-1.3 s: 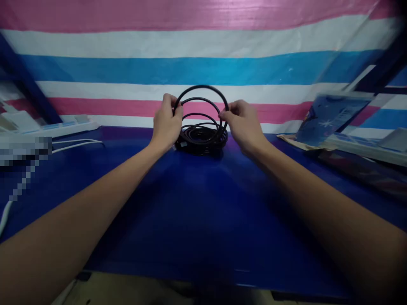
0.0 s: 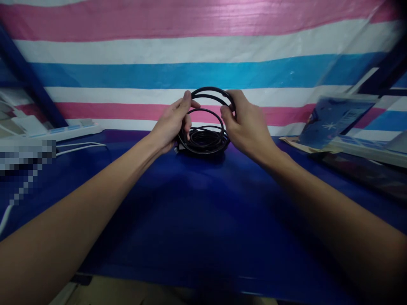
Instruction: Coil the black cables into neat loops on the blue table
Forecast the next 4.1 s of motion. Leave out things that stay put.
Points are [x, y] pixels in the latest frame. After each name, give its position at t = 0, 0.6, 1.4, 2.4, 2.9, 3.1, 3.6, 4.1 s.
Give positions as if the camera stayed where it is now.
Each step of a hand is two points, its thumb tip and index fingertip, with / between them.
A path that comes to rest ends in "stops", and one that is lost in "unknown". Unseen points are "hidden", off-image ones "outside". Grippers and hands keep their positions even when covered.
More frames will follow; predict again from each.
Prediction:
black HDMI cable: [206, 120] [208, 113] [213, 125] [213, 102] [212, 112] [207, 125] [220, 122] [214, 125]
left hand: [191, 87]/[200, 108] [203, 104]/[189, 95] [186, 88]/[195, 100] [204, 100]/[206, 106] [207, 95]/[207, 115] [225, 110]/[203, 130] [211, 85]/[212, 95] [213, 92]/[219, 116]
right hand: [223, 108]/[218, 106] [232, 101]/[231, 111] [245, 105]/[232, 105] [240, 65]/[227, 104] [218, 112]/[227, 94] [219, 120]/[217, 118] [229, 92]/[233, 107] [234, 105]/[238, 113]

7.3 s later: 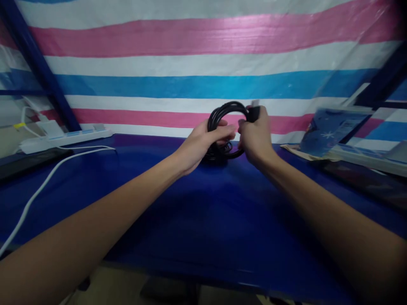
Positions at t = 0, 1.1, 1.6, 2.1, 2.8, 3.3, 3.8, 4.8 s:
black HDMI cable: [229, 129] [225, 123] [202, 112] [227, 127] [220, 130] [225, 145] [230, 137] [206, 126]
left hand: [234, 124]/[230, 130] [237, 110]/[210, 136] [195, 115]/[176, 119] [243, 137]/[204, 147] [220, 128]/[207, 136] [225, 142]/[203, 144] [243, 142]/[218, 151] unknown

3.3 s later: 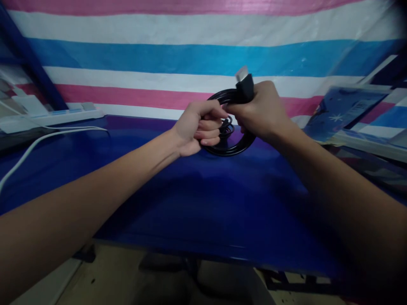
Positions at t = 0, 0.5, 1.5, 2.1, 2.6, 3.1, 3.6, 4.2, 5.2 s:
black HDMI cable: [229, 121] [234, 115] [207, 105] [196, 107] [199, 113] [197, 129] [201, 120] [218, 114] [204, 99]
left hand: [230, 116]/[204, 118] [251, 115]/[221, 125] unknown
right hand: [228, 109]/[244, 112] [221, 109]/[237, 113] [212, 106]/[214, 120] [206, 125]/[210, 124] [207, 127]/[211, 125] [205, 123]/[207, 128] [211, 120]/[211, 116] [221, 104]/[226, 107] [208, 109]/[219, 94]

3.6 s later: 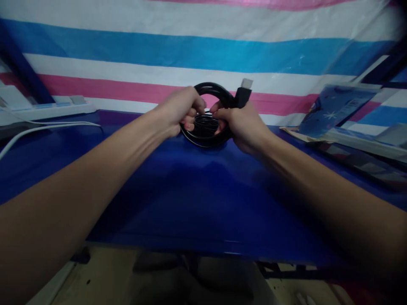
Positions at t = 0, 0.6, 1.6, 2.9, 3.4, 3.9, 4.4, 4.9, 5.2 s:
black HDMI cable: [207, 114] [231, 106] [216, 90] hidden [138, 117] [141, 115] stops
black HDMI cable: hidden hidden hidden [209, 122] [209, 122] [214, 121] [211, 105] [207, 89] [204, 87]
left hand: [204, 110]/[200, 105] [229, 84]/[209, 108] [229, 71]/[200, 87] unknown
right hand: [214, 116]/[214, 111] [224, 99]/[231, 102] [212, 103]/[222, 88] [230, 102]/[221, 100] [237, 112]/[239, 106] [227, 123]/[230, 123] [234, 111]/[236, 103] [219, 105]/[218, 104] [223, 107]/[209, 105]

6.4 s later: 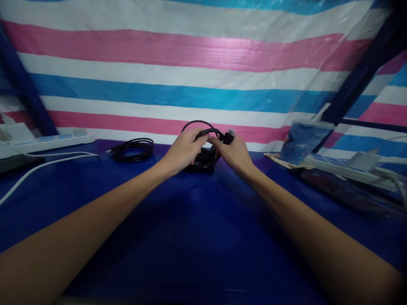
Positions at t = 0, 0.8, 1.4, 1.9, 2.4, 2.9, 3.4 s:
black HDMI cable: [203, 142] [219, 156] [217, 144] [220, 159] [225, 137] [212, 143] [220, 145]
left hand: [209, 135]/[213, 138] [210, 141]/[206, 144] [213, 136]/[207, 130] [222, 125]/[224, 136] [203, 122]/[202, 129] [228, 142]/[230, 151] [232, 141]/[206, 155]

